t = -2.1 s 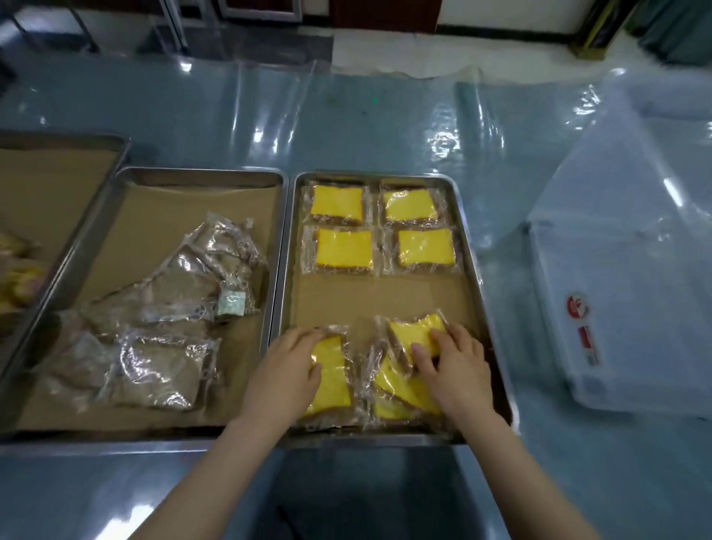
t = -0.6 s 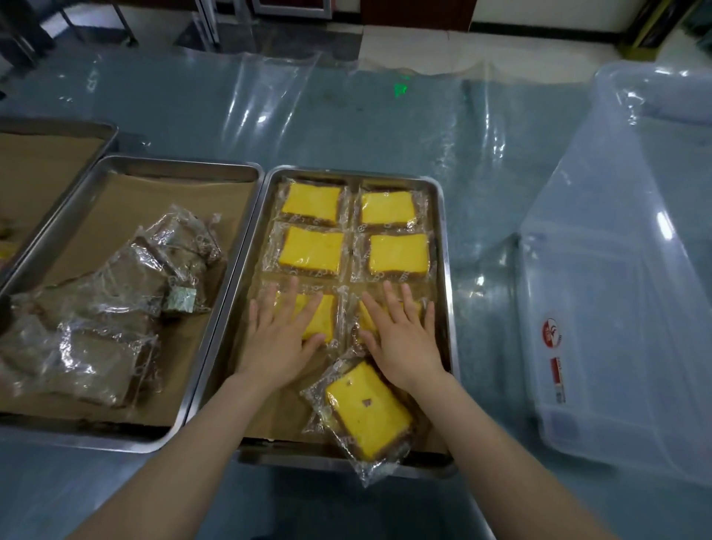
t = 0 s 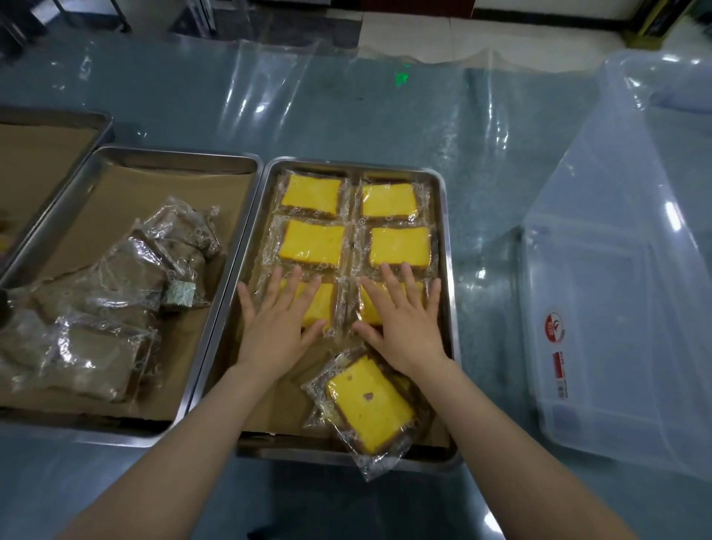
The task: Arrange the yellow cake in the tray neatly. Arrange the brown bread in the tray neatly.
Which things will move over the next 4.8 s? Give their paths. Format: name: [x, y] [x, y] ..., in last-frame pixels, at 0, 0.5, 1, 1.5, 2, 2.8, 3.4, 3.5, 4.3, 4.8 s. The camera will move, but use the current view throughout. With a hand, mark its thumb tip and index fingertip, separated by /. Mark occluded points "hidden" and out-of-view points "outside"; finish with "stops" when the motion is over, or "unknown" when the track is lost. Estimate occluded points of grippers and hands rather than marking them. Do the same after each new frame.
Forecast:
wrapped yellow cake with a dark spot: [369, 403] [374, 390] [399, 379] [377, 379] [382, 388] [391, 392] stops
wrapped yellow cake: hidden [337, 415] [293, 374] [293, 387] [293, 393] stops
wrapped brown bread slice: [95, 360] [95, 360] [95, 360] [95, 360] [95, 360] [95, 360] [95, 360] [95, 360] [80, 319] [44, 215]
left hand: [326, 317]/[317, 272] [323, 395]/[320, 407] [258, 381]/[246, 362] [321, 383]/[312, 332] [323, 390]/[308, 341] [334, 358]/[315, 311] [199, 339]/[175, 287] [147, 339]/[122, 290] [76, 330]/[68, 277] [21, 213]/[21, 209]
right hand: [354, 319]/[364, 275] [371, 388]/[380, 348] [401, 366]/[391, 334] [341, 403]/[354, 342] [343, 415]/[359, 347] [356, 362]/[374, 318] [256, 329]/[269, 293] [215, 331]/[228, 296] [90, 331]/[81, 304] [69, 189]/[93, 184]

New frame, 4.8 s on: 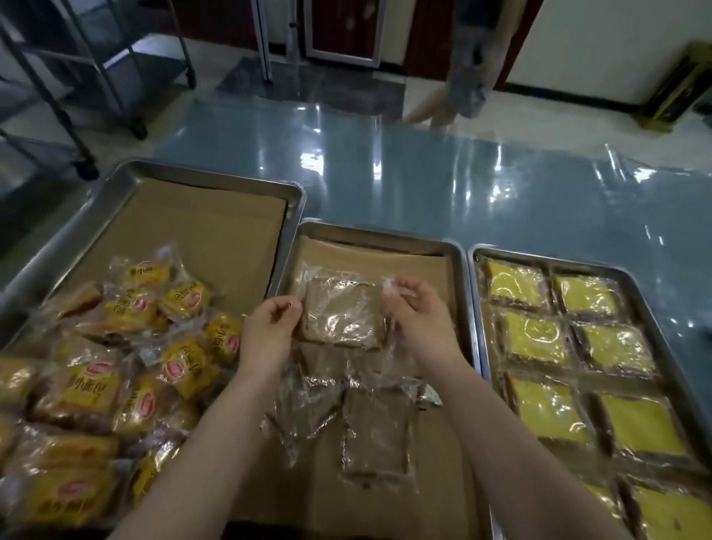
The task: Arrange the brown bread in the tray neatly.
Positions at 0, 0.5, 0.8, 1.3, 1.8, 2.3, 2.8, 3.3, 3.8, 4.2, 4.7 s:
wrapped brown bread slice: [343, 312] [346, 259] [343, 261] [338, 268] [338, 262] stops
wrapped brown bread slice: hidden [398, 321] [398, 321] [399, 355] [419, 283] [413, 278] [414, 271] stops
wrapped brown bread slice: [331, 351] [331, 351] [331, 351] [331, 351] [331, 351] [331, 351] [331, 351] [331, 351] [329, 331] [322, 315] [332, 315]
wrapped brown bread slice: hidden hidden hidden hidden [401, 342] [401, 342] [401, 342] [401, 342] [418, 328] [411, 325] [413, 325]
left hand: [296, 302]/[305, 300] [305, 251]/[308, 250] [334, 268]/[330, 233] [351, 295]/[350, 253] [353, 327]/[342, 291] [353, 328]/[345, 299] [363, 303]/[359, 267] [353, 332]/[360, 296] [338, 332]/[344, 296] [352, 326]/[345, 288] [325, 352]/[335, 319]
right hand: [380, 291]/[388, 282] [388, 237]/[384, 246] [371, 250]/[380, 238] [402, 332]/[414, 337] [421, 276]/[450, 243] [380, 281]/[385, 249] [388, 296]/[394, 260] [405, 323]/[405, 304] [423, 318]/[420, 298] [393, 340]/[394, 302] [422, 320]/[416, 301]

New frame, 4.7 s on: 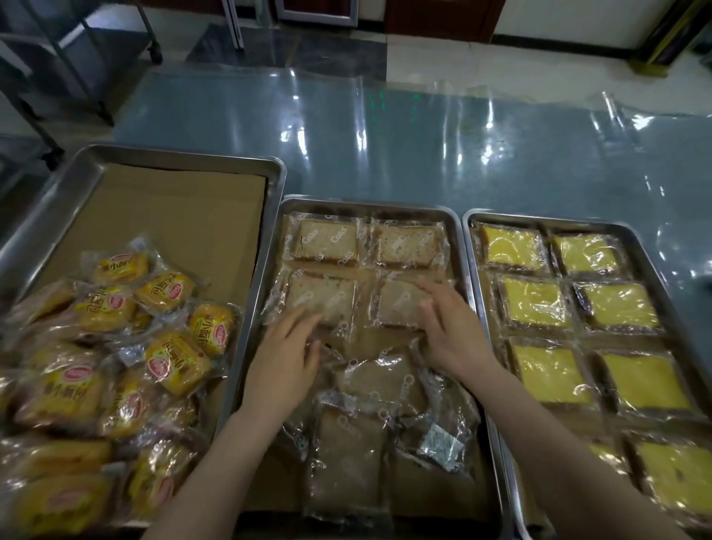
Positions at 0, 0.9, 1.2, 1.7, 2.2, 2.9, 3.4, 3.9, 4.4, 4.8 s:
wrapped brown bread slice: [382, 381] [429, 372] [419, 371] [420, 375] stops
wrapped brown bread slice: [311, 395] [305, 387] [310, 375] [317, 374] stops
wrapped brown bread slice: [349, 460] [349, 460] [349, 460] [349, 460] [347, 445] [330, 469] [312, 484] [303, 502] stops
wrapped brown bread slice with a label: [443, 423] [443, 423] [443, 423] [443, 423] [431, 434] [454, 412] [465, 424] [401, 447] [411, 453] [423, 462]
left hand: [318, 339]/[326, 304] [326, 423]/[323, 376] [286, 414]/[336, 362] [359, 396]/[354, 346] [341, 451]/[308, 439] [313, 484]/[321, 474] [318, 465]/[324, 439] [408, 490]/[410, 476] [363, 494]/[358, 490] [369, 520]/[367, 520]
right hand: [419, 297]/[413, 278] [446, 364]/[469, 339] [394, 373]/[398, 327] [390, 381]/[396, 337] [429, 459]/[439, 410] [470, 465]/[486, 439] [472, 465]/[480, 452] outside/[407, 471] [452, 488]/[449, 489] [471, 493]/[465, 485]

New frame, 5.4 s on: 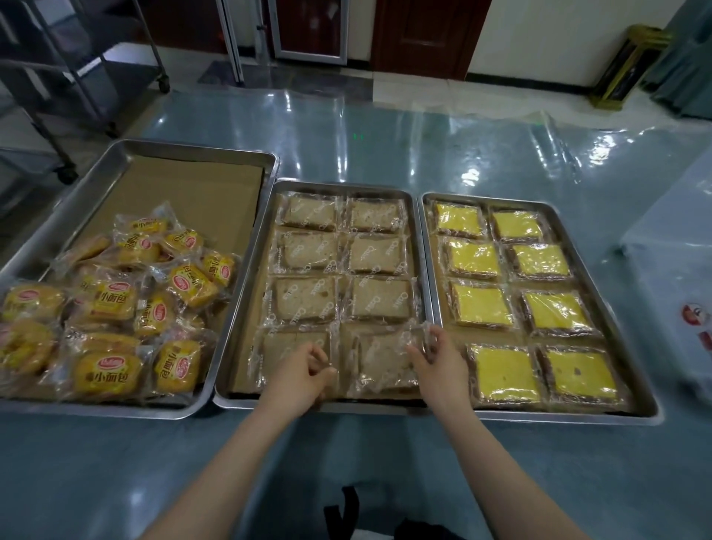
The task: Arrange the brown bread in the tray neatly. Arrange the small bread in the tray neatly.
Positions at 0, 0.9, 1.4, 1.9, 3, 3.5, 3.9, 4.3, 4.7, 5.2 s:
small bread in printed wrapper: [147, 226] [147, 226] [147, 226] [147, 226] [147, 226] [147, 226] [147, 226] [146, 224] [153, 192] [141, 165]
left hand: [331, 367]/[325, 364] [325, 357]/[315, 316] [311, 343]/[308, 300] [316, 327]/[322, 298] [154, 329]/[148, 290] [30, 294]/[41, 256] [54, 269]/[59, 233] [115, 234]/[126, 216] [146, 198]/[140, 177] [160, 179]/[142, 153]
right hand: [408, 343]/[424, 324] [339, 383]/[353, 325] [350, 337]/[363, 294] [351, 331]/[356, 296] [229, 317]/[228, 296] [119, 278]/[122, 264] [147, 250]/[148, 240] [166, 217]/[182, 215] [170, 191]/[169, 187] [164, 165]/[173, 161]

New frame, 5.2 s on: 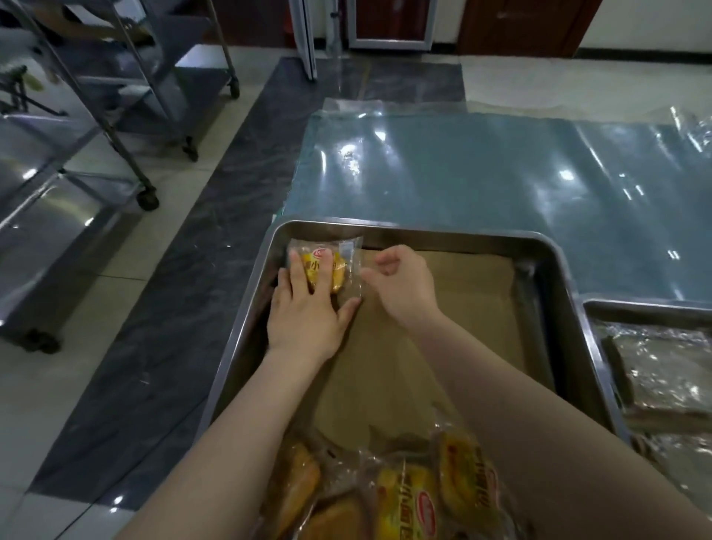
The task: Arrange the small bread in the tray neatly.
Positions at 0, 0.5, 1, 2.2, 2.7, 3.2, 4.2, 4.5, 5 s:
small bread in printed wrapper: [467, 477] [475, 501] [430, 335] [400, 271] [395, 273] stops
small bread in printed wrapper: [406, 503] [406, 503] [406, 503] [406, 503] [406, 503] [393, 486] [493, 299] [473, 277] [482, 284]
left hand: [357, 294]/[324, 245] [360, 345]/[337, 285] [354, 352]/[337, 306] [354, 352]/[339, 306] [352, 351]/[338, 307] [352, 349]/[338, 307] [352, 348]/[337, 305] [351, 349]/[337, 307] [323, 384]/[317, 362]
right hand: [360, 266]/[374, 258] [464, 478]/[446, 443] [431, 359]/[464, 299] [379, 318]/[383, 259] [379, 308]/[382, 251] [353, 536]/[391, 436] [474, 316]/[485, 268] [454, 303]/[455, 249] [413, 446]/[456, 456]

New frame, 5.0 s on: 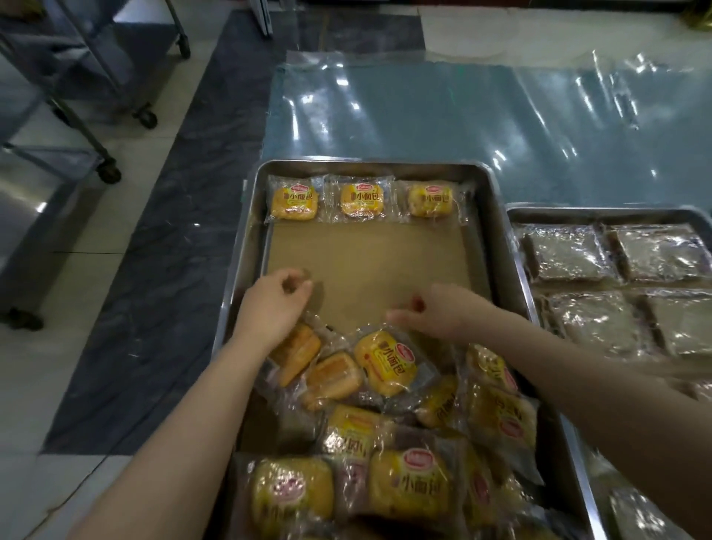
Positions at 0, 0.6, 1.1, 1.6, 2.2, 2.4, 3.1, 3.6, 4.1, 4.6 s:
small bread in printed wrapper: [386, 361] [384, 301] [387, 265] [394, 266] [390, 260] [368, 256] [360, 250] stops
small bread in printed wrapper: [295, 352] [287, 336] [294, 290] [299, 301] [303, 276] [297, 270] [291, 247] stops
small bread in printed wrapper: [332, 379] [332, 379] [332, 379] [332, 379] [332, 379] [332, 379] [332, 379] [331, 380] [326, 417] [357, 400]
left hand: [310, 281]/[304, 270] [300, 319]/[271, 277] [339, 336]/[332, 285] [314, 327]/[313, 312] [287, 302]/[299, 253] [337, 307]/[323, 263] [325, 320]/[331, 280] [313, 401]/[315, 359] [274, 399]/[299, 394] [305, 411]/[311, 406]
right hand: [381, 315]/[414, 324] [380, 313]/[377, 276] [388, 284]/[374, 249] [402, 290]/[388, 265] [392, 290]/[391, 261] [371, 292]/[361, 255] [376, 293]/[355, 254] [351, 377]/[362, 368] [369, 400]/[366, 396] [379, 394]/[364, 374]

